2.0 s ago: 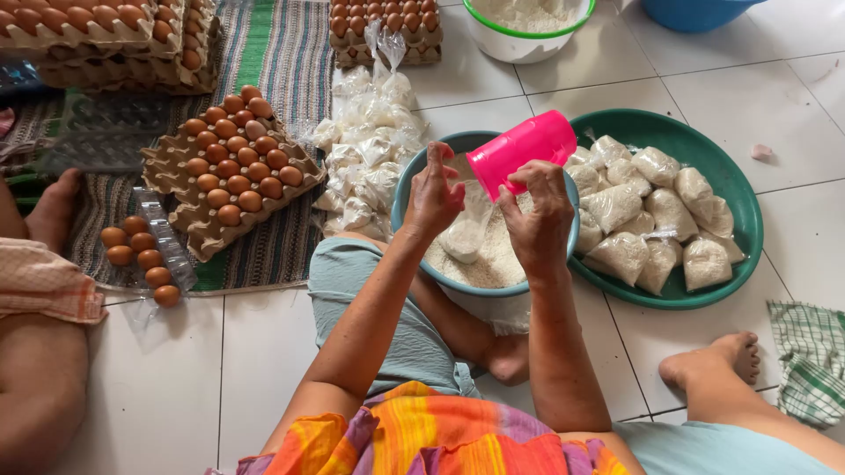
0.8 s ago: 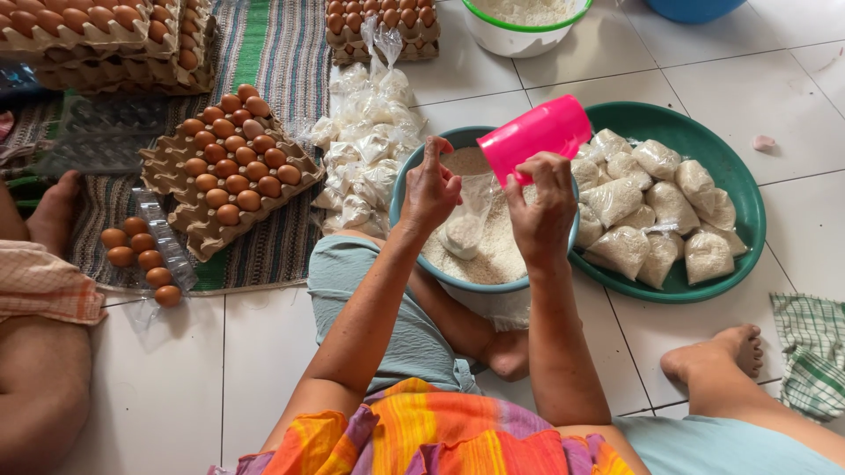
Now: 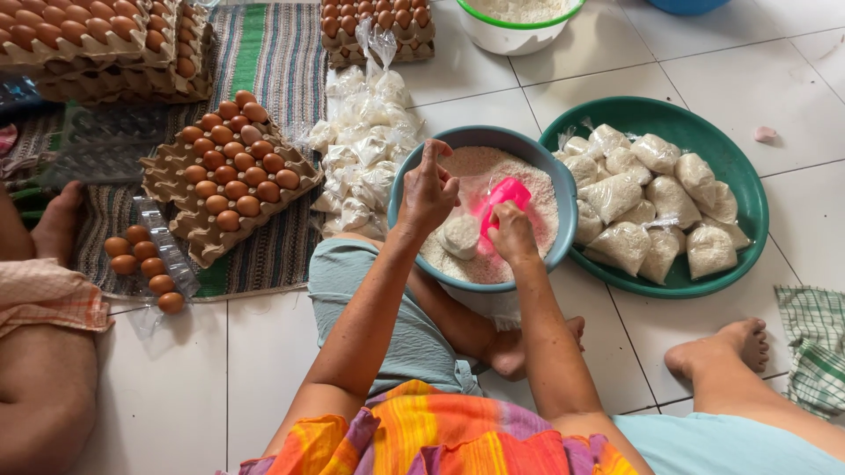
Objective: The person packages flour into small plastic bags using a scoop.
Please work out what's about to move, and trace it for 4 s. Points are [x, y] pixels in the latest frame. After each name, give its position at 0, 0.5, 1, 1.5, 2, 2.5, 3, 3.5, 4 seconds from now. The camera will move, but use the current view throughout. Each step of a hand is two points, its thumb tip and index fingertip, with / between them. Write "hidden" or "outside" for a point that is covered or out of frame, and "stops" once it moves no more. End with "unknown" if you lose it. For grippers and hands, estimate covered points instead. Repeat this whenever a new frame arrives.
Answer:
pink plastic scoop cup: [504, 205] [504, 210] [520, 190] [550, 148] [521, 146] [508, 150] [510, 145] [510, 142] [502, 178]
right hand: [494, 229]/[495, 225] [505, 218]/[507, 211] [527, 193]/[534, 187] [554, 168]/[566, 164] [512, 175]/[525, 169] [493, 185]/[501, 182] [492, 186]/[498, 183] [498, 179]/[505, 176] [535, 180]/[538, 176]

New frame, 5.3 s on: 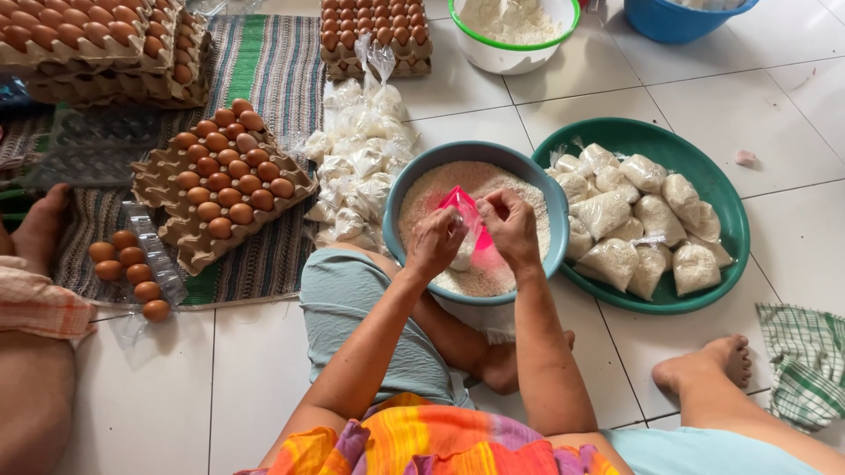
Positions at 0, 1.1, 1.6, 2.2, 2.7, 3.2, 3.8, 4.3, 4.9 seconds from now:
left hand: [463, 226]/[455, 229] [469, 233]/[463, 234] [479, 228]/[477, 212] [460, 221]/[470, 241] [490, 241]/[480, 217] [482, 248]/[466, 255] [475, 251]/[468, 248] [472, 249]/[468, 243] [468, 245]/[465, 255]
right hand: [475, 201]/[475, 207] [473, 225]/[473, 220] [461, 237]/[462, 241] [476, 236]/[478, 217] [460, 251]/[464, 247] [453, 231]/[453, 229] [460, 230]/[464, 230] [452, 253]/[457, 224] [455, 241]/[475, 195]

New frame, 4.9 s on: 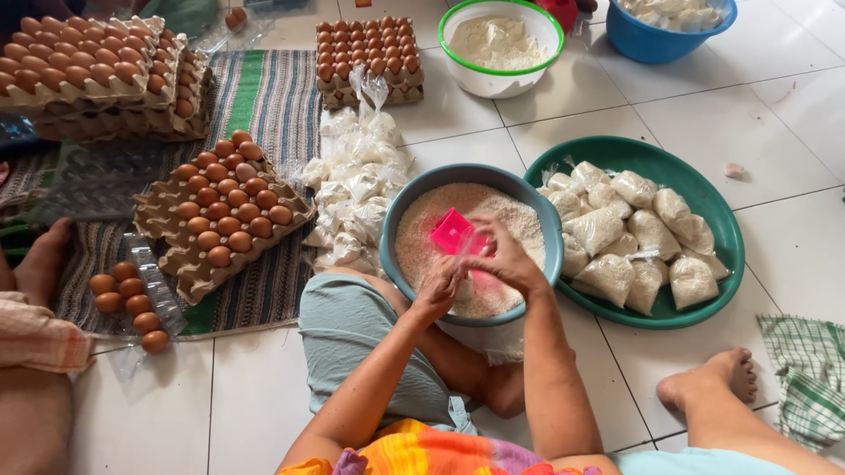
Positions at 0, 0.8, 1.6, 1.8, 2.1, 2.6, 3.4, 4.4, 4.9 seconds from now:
right hand: [451, 263]/[469, 218] [470, 257]/[479, 226] [454, 282]/[453, 255] [459, 248]/[453, 254] [472, 228]/[470, 226] [466, 267]/[459, 239] [469, 261]/[466, 255] [471, 265]/[456, 251] [461, 258]/[445, 230]

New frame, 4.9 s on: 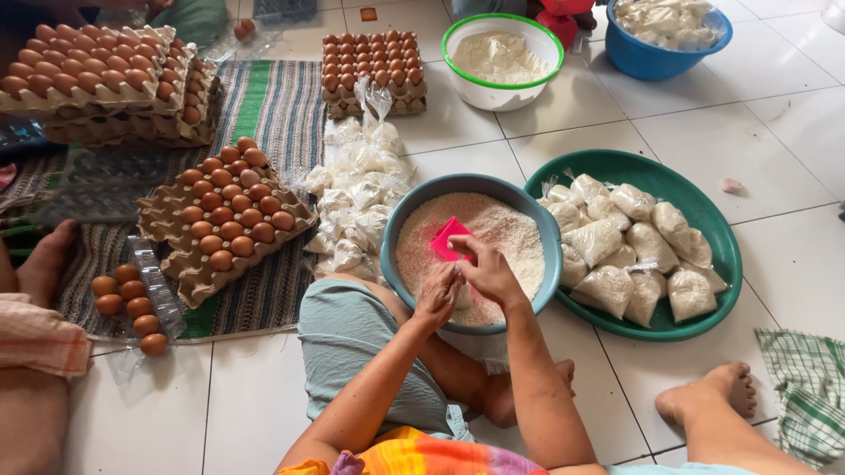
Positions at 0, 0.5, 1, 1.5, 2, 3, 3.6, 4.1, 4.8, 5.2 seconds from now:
small clear plastic bag of grain: [461, 294] [463, 293] [462, 292] [464, 294] [459, 291] [461, 292] [464, 294] [460, 286] [525, 196] [542, 258]
left hand: [461, 274]/[460, 281] [466, 280]/[462, 276] [462, 274]/[461, 284] [462, 277]/[462, 278] [458, 271]/[458, 281] [460, 275]/[460, 279] [466, 280]/[461, 281] [461, 272]/[453, 274] [486, 213]/[491, 214] [500, 228]/[500, 226]
right hand: [461, 265]/[446, 237] [469, 269]/[458, 265] [462, 255]/[458, 233] [464, 253]/[458, 261] [460, 244]/[467, 210] [467, 267]/[456, 249] [474, 276]/[476, 290] [483, 263]/[488, 284] [476, 227]/[474, 242] [490, 218]/[490, 207]

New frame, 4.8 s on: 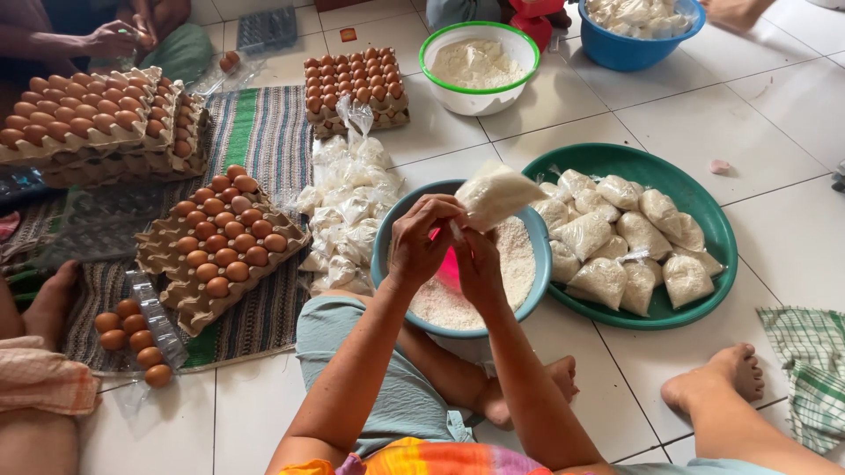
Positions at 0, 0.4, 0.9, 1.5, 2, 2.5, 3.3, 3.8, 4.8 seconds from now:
small clear plastic bag of grain: [495, 197] [518, 256] [488, 292] [450, 278] [447, 291] [452, 301] stops
left hand: [459, 217]/[463, 218] [473, 230]/[473, 229] [457, 238]/[457, 240] [455, 247]/[453, 242] [444, 272]/[444, 266] [454, 276]/[453, 270] [445, 271]/[443, 270] [448, 272]/[451, 263] [459, 278]/[458, 276]
right hand: [451, 232]/[451, 247] [466, 222]/[464, 210] [471, 249]/[476, 234] [459, 241]/[461, 247] [458, 272]/[442, 265] [456, 268]/[454, 262] [447, 279]/[451, 257] [451, 274]/[459, 255] [457, 276]/[464, 259]

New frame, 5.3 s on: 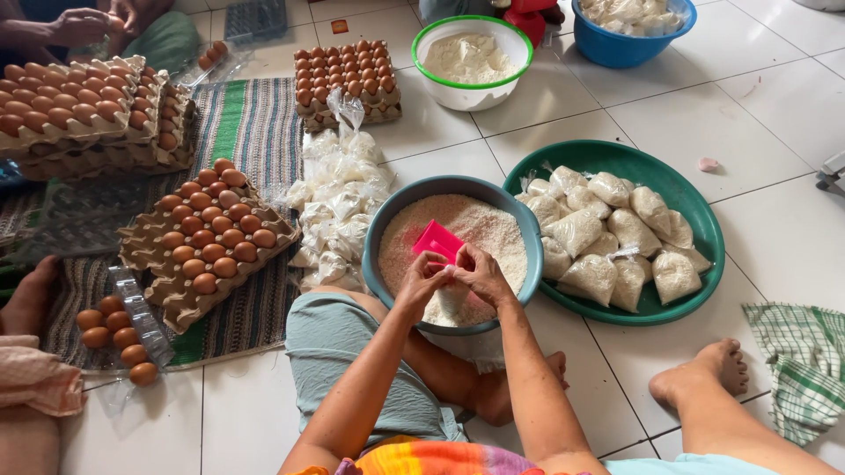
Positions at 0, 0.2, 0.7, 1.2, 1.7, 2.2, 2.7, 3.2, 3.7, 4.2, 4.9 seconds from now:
small clear plastic bag of grain: [446, 301] [448, 300] [448, 301] [448, 302] [455, 302] [456, 301] [455, 302] [453, 303] [453, 259] [433, 276] [457, 239]
left hand: [454, 268]/[448, 260] [450, 269]/[445, 258] [452, 268]/[442, 261] [451, 270]/[453, 263] [454, 276]/[458, 268] [463, 279]/[456, 272] [459, 279]/[455, 270] [456, 280]/[453, 272] [462, 285]/[435, 244] [459, 287]/[453, 273] [458, 271]/[443, 248]
right hand: [450, 273]/[454, 267] [451, 274]/[452, 268] [453, 278]/[448, 266] [451, 276]/[457, 273] [460, 276]/[462, 276] [459, 267]/[461, 270] [453, 270]/[459, 273] [446, 271]/[456, 273] [462, 236]/[469, 243] [426, 247]/[434, 238] [476, 220]/[458, 222]

